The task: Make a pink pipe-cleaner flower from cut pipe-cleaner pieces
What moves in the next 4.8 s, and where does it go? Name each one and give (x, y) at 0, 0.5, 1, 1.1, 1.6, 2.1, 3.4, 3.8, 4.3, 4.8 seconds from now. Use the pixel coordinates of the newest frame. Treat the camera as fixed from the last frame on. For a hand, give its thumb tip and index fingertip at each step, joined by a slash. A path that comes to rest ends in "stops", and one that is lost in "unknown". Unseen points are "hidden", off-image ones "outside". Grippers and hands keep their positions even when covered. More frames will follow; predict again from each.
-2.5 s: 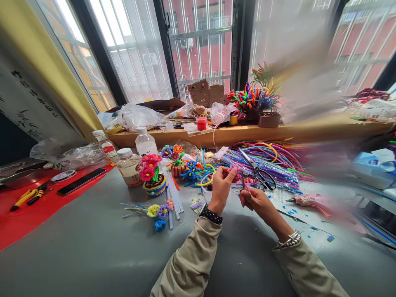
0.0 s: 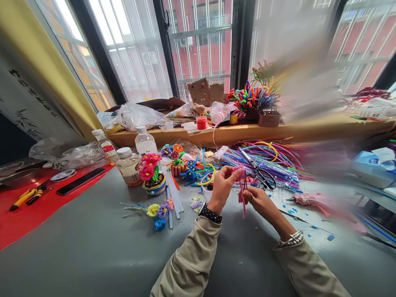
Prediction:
pink pipe-cleaner flower: (239, 173) (240, 174) (238, 172) (235, 173) (237, 174) (237, 173) (249, 177) (249, 175) (240, 170) (240, 171)
small metal scissors: (245, 185) (245, 185) (248, 184) (248, 183) (244, 186) (245, 187) (269, 179) (268, 180) (249, 185) (244, 184)
left hand: (242, 170)/(239, 172) (242, 170)/(240, 173) (239, 168)/(238, 168) (237, 167)/(237, 167) (239, 171)/(230, 165) (240, 170)/(229, 165) (245, 173)/(243, 172) (251, 175)/(252, 175) (238, 169)/(237, 170) (238, 169)/(237, 171)
right hand: (242, 190)/(241, 202) (242, 189)/(242, 203) (241, 189)/(250, 204) (243, 189)/(248, 203) (241, 191)/(245, 207) (242, 191)/(244, 207) (256, 177)/(254, 179) (257, 178)/(256, 182) (247, 188)/(236, 195) (243, 191)/(236, 201)

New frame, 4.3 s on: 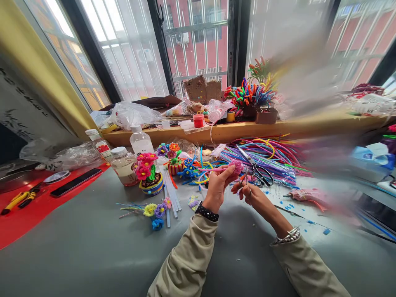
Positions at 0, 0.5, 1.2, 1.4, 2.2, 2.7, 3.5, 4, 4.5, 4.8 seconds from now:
right hand: (243, 185)/(233, 193) (240, 189)/(233, 199) (242, 185)/(239, 199) (242, 185)/(238, 199) (241, 185)/(246, 200) (243, 188)/(240, 202) (239, 188)/(249, 205) (239, 191)/(241, 206) (237, 193)/(244, 209) (236, 191)/(246, 208)

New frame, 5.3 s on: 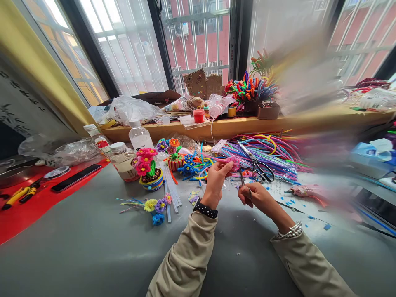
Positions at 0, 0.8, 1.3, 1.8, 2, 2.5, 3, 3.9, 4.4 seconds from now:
left hand: (234, 162)/(232, 162) (238, 165)/(236, 161) (239, 165)/(236, 163) (237, 164)/(234, 161) (237, 164)/(234, 161) (241, 167)/(238, 165) (238, 164)/(235, 162) (240, 165)/(237, 163) (235, 163)/(230, 158)
right hand: (239, 186)/(245, 204) (244, 183)/(240, 198) (242, 182)/(243, 198) (240, 182)/(249, 199) (243, 184)/(239, 197) (241, 183)/(241, 198) (240, 182)/(246, 199) (239, 184)/(244, 200) (239, 187)/(244, 202)

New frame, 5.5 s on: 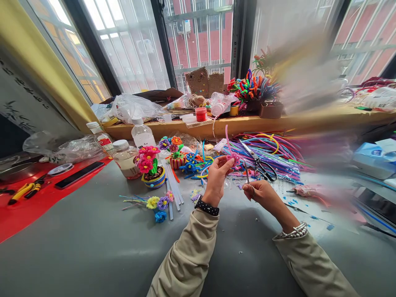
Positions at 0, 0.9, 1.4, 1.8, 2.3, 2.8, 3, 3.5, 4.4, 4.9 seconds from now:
pink pipe-cleaner flower: (233, 160) (242, 168) (242, 167) (239, 164) (239, 164) (238, 164) (237, 163) stops
left hand: (235, 160)/(230, 158) (244, 166)/(238, 164) (244, 166)/(238, 164) (241, 163)/(235, 161) (243, 164)/(238, 162) (242, 165)/(237, 161) (239, 163)/(236, 159) (240, 164)/(239, 161) (242, 165)/(238, 163) (238, 162)/(236, 160)

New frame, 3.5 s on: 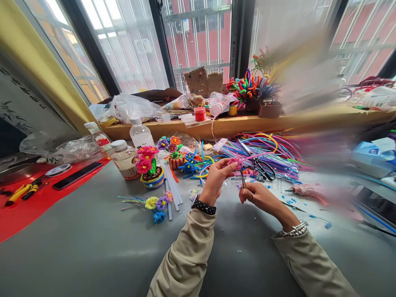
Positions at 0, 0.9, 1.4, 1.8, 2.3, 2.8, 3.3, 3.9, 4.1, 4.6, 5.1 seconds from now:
right hand: (240, 190)/(242, 204) (238, 186)/(245, 202) (239, 186)/(248, 203) (243, 185)/(243, 197) (242, 183)/(246, 197) (239, 182)/(251, 199) (241, 184)/(243, 196) (240, 184)/(248, 199) (239, 184)/(251, 200) (239, 187)/(244, 199) (239, 186)/(247, 202)

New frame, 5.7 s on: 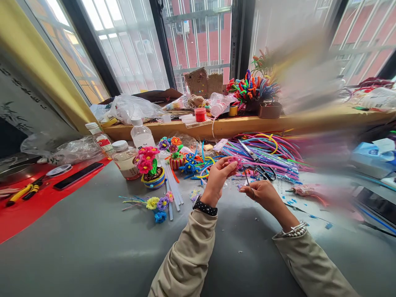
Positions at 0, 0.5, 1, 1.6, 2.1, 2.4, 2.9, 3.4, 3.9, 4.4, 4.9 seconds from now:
pink pipe-cleaner flower: (236, 163) (218, 157) (240, 193) (246, 205) stops
small metal scissors: (249, 182) (265, 187) (277, 194) (274, 194) (271, 194) stops
left hand: (239, 163)/(237, 160) (222, 156)/(220, 154) (244, 197)/(240, 199) (238, 187)/(241, 189) (237, 181)/(239, 181) (235, 182)/(239, 180) (251, 199)/(253, 190) (240, 200)/(241, 187) (252, 203)/(255, 192) (227, 207)/(231, 193) (225, 208)/(231, 194)
right hand: (238, 186)/(254, 201) (250, 189)/(265, 199) (261, 188)/(271, 194) (267, 186)/(267, 187) (263, 180)/(258, 177) (249, 188)/(238, 181) (263, 187)/(251, 175) (268, 198)/(253, 189) (272, 194)/(258, 181) (268, 201)/(256, 192) (265, 194)/(262, 201)

